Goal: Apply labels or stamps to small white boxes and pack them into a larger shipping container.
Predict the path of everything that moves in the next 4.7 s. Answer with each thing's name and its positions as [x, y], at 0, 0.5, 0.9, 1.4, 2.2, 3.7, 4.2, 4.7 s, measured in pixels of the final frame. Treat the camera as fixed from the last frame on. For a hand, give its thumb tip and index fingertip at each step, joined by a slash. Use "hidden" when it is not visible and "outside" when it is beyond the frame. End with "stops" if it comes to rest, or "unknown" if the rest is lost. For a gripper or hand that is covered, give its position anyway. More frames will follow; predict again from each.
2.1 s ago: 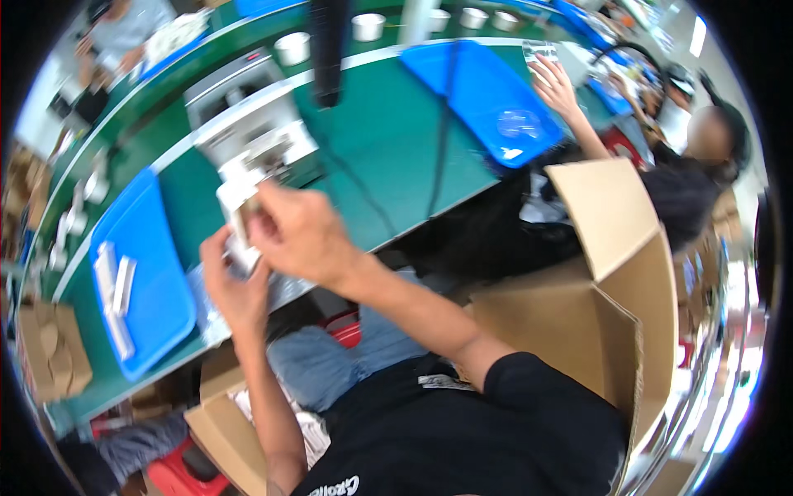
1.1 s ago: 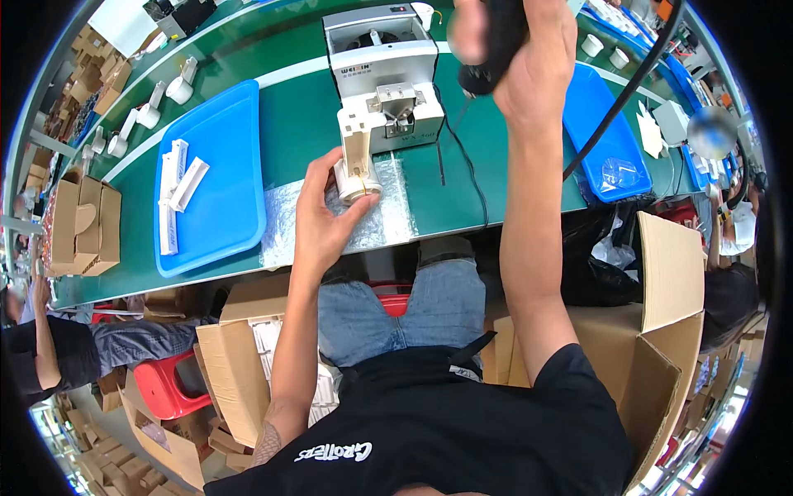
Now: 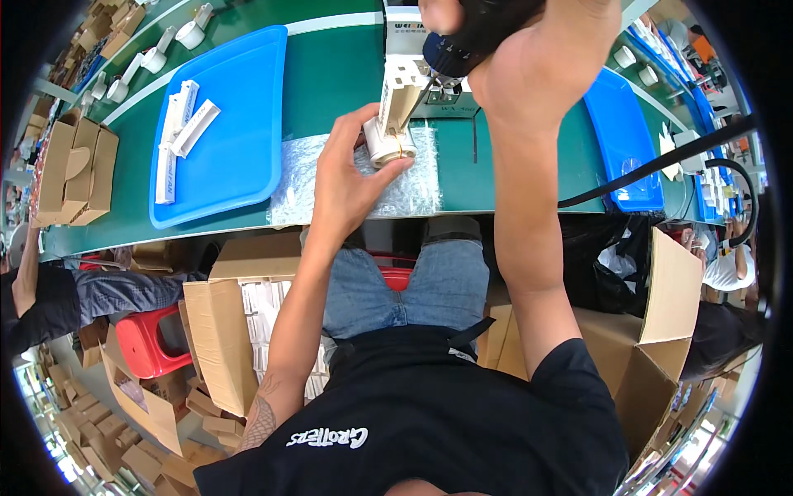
black electric screwdriver: [481, 27] [467, 28] [532, 9] [535, 17] [461, 32] [512, 7] [541, 37] [449, 35]

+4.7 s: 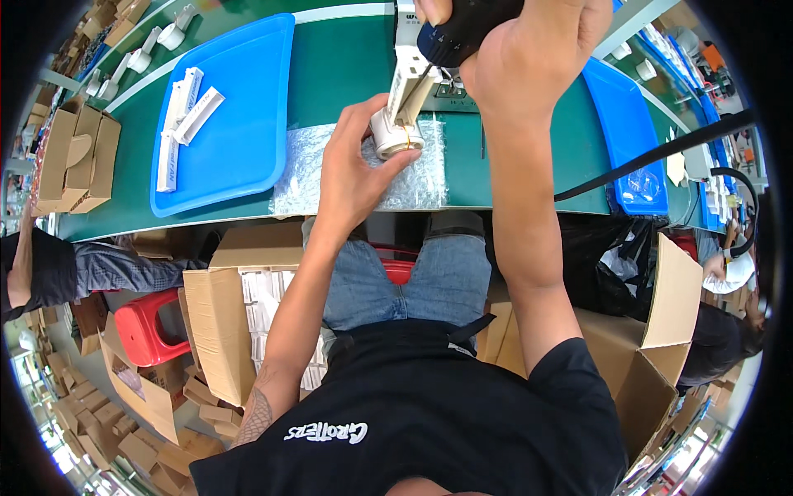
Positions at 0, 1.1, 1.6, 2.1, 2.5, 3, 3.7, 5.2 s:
white fan handle with round motor housing: [403, 109] outside outside outside stops
black electric screwdriver: [468, 27] [657, 68] [657, 78] [651, 71] hidden hidden hidden hidden
round white motor housing with wire: hidden outside outside outside [124, 149] [260, 225] [408, 161] [399, 161]
white Speed FAN handle: [200, 115] [200, 115] [200, 115] [200, 115] [200, 115] [237, 118] [505, 72] [434, 138]
left hand: [415, 154]/[390, 99] outside outside outside [111, 146]/[136, 120] [242, 220]/[263, 214] [413, 131]/[423, 122] [416, 186]/[410, 123]

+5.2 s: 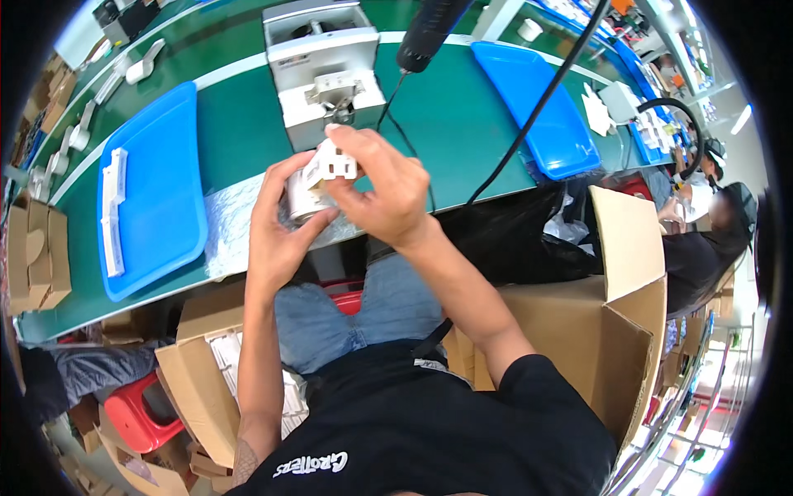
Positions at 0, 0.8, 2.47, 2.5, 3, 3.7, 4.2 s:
black electric screwdriver: [431, 30] [431, 30] [352, 22] [355, 25] [331, 64] stops
round white motor housing with wire: [305, 197] [315, 195] [303, 182] [304, 183] [311, 179] stops
white Speed FAN handle: [330, 167] [329, 161] [302, 142] [302, 143] [311, 136] stops
left hand: [334, 216]/[314, 158] [344, 209]/[318, 158] [326, 190]/[295, 154] [325, 190]/[295, 153] [331, 188]/[299, 151] stops
right hand: [330, 175]/[333, 128] [351, 156]/[320, 123] outside outside outside outside outside

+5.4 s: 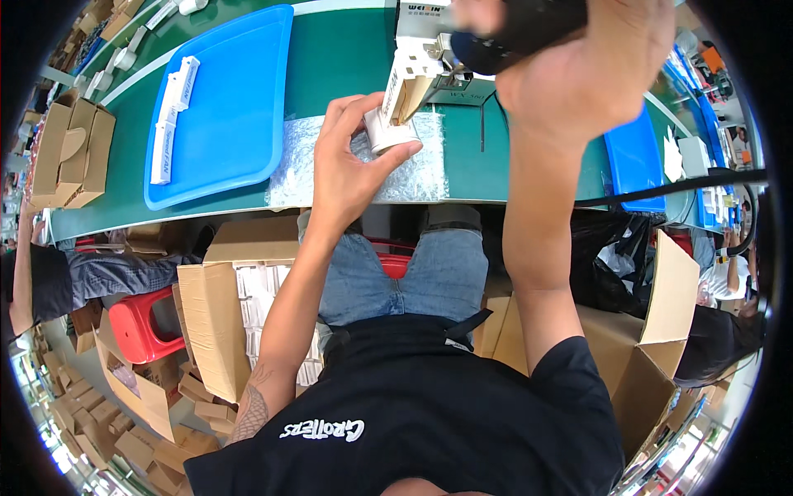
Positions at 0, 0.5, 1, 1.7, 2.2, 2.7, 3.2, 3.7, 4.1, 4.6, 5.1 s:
black electric screwdriver: [523, 27] [479, 30] [591, 14] [549, 35] [480, 28] [481, 33] [636, 76] [635, 55] stops
round white motor housing with wire: [390, 131] [393, 131] [397, 132] [398, 131] [394, 131] [397, 132] [388, 132] [378, 140] [355, 140] [363, 139] outside
white Speed FAN handle: [408, 87] [406, 88] [411, 88] [416, 84] [412, 83] [420, 84] [427, 79] [435, 73] [417, 76] [424, 83] outside
left hand: [416, 148]/[390, 100] [420, 149]/[391, 99] [422, 147]/[394, 100] [423, 147]/[394, 98] [421, 146]/[392, 97] [423, 148]/[396, 99] [414, 145]/[391, 94] [420, 149]/[395, 90] [395, 151]/[368, 86] [399, 153]/[378, 91] outside

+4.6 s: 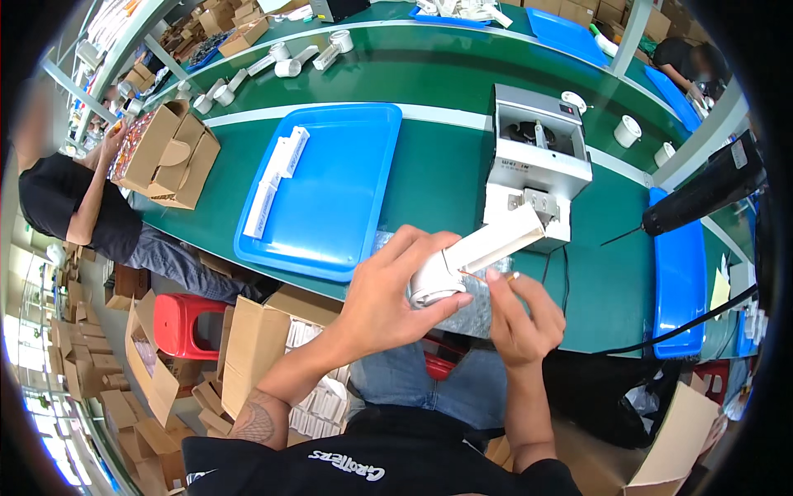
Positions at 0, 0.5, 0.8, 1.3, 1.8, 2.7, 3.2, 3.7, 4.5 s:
round white motor housing with wire: [434, 280] [376, 100] [345, 72] hidden hidden hidden hidden hidden hidden
white Speed FAN handle: [494, 239] [416, 60] hidden hidden hidden hidden hidden hidden hidden
white packing sheet: hidden hidden hidden [307, 366] [328, 365] [280, 338] stops
left hand: [460, 297]/[455, 240] [393, 95]/[391, 77] [353, 62]/[340, 68] [284, 343]/[287, 345] [341, 365]/[339, 364] [318, 350]/[310, 345] [330, 362]/[316, 358] [331, 367]/[319, 365] [333, 368]/[318, 366]
right hand: [500, 282]/[495, 272] [487, 308]/[487, 293] [480, 303]/[478, 290] [465, 320]/[464, 308] [329, 364]/[316, 347] [357, 370]/[363, 374] [345, 371]/[361, 373] [344, 363]/[356, 365] [346, 367]/[351, 370]

